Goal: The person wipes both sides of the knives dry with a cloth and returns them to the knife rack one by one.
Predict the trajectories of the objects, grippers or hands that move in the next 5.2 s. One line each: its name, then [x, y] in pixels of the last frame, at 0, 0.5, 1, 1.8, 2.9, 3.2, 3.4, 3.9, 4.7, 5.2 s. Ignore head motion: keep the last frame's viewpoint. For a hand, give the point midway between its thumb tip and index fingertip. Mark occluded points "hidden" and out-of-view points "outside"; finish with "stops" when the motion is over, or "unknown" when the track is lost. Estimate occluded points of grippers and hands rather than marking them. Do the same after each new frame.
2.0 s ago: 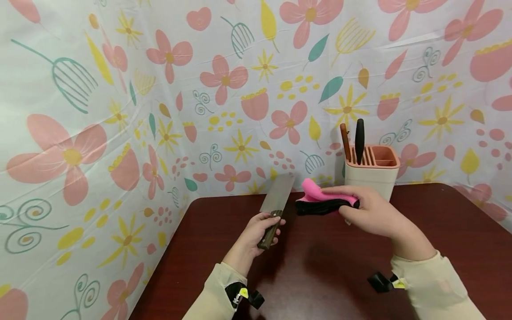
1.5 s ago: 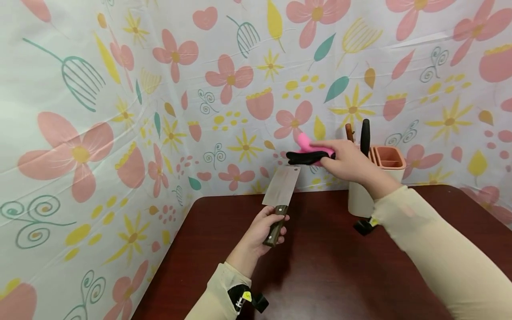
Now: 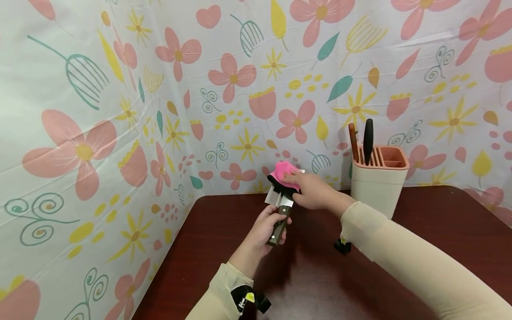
pink cloth with black trim: [285, 179] [282, 190] [284, 193] [304, 154] [290, 175] [287, 183] [285, 187] [287, 195] [298, 190] [302, 152]
right hand: [296, 185] [294, 198] [299, 202] [319, 152] [299, 182] [298, 191] [297, 195] [299, 203] [313, 188] [316, 153]

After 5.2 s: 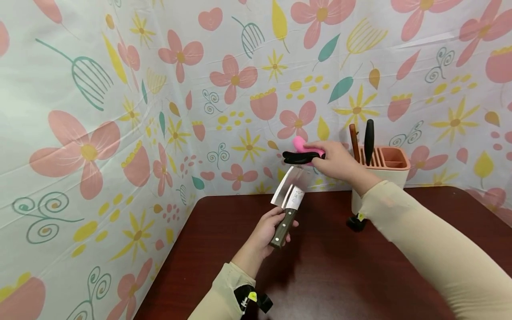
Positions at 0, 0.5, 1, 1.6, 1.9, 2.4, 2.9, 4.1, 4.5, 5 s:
pink cloth with black trim: [303, 153] [299, 167] [301, 173] [292, 186] [290, 194] [293, 199] [295, 201] [293, 221] [301, 224] [302, 233]
right hand: [317, 154] [310, 170] [309, 181] [302, 196] [302, 203] [307, 207] [311, 204] [307, 230] [317, 234] [318, 242]

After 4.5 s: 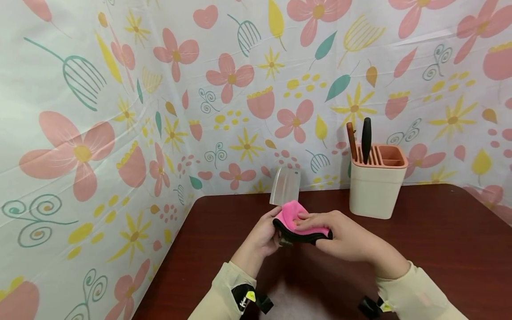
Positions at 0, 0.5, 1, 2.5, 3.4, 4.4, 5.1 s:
pink cloth with black trim: [298, 224] [299, 233] [303, 244] [296, 218] [293, 234] [300, 209] [295, 219]
right hand: [314, 233] [316, 242] [322, 253] [310, 225] [314, 244] [317, 215] [311, 229]

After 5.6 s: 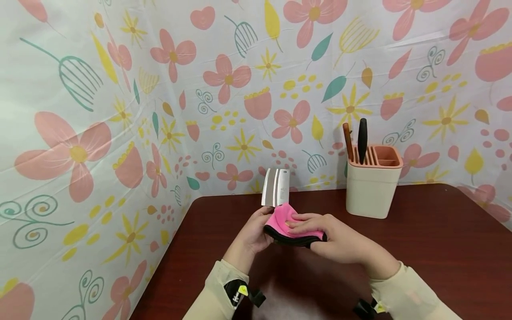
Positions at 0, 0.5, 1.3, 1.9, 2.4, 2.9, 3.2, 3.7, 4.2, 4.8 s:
steel cleaver with dark wooden handle: [276, 197] [275, 198] [273, 201] [276, 202] [279, 206] [287, 204] [292, 202] [297, 198] [319, 163] [357, 134]
pink cloth with black trim: [290, 227] [296, 236] [333, 231] [380, 238] [382, 244] [383, 246] [384, 247] [396, 260] stops
left hand: [288, 211] [287, 214] [287, 212] [289, 218] [293, 220] [288, 213] [284, 206] [285, 178] [307, 137] [344, 99]
right hand: [308, 235] [313, 244] [350, 232] [389, 245] [390, 254] [391, 254] [389, 255] [406, 185] [406, 170] [407, 169]

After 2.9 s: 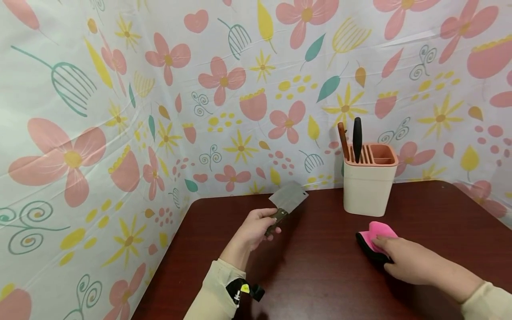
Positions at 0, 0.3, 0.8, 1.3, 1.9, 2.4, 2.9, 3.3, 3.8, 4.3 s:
steel cleaver with dark wooden handle: [284, 204] [289, 202] [293, 198] [313, 163] [350, 134] [357, 125] [359, 127] [361, 132] [370, 146] [374, 149]
pink cloth with black trim: [380, 244] [381, 245] [393, 258] stops
left hand: [285, 213] [281, 206] [280, 178] [301, 137] [336, 99] [347, 90] [355, 88] [362, 92] [382, 106] [386, 129]
right hand: [387, 252] [386, 252] [401, 183] [401, 168] stops

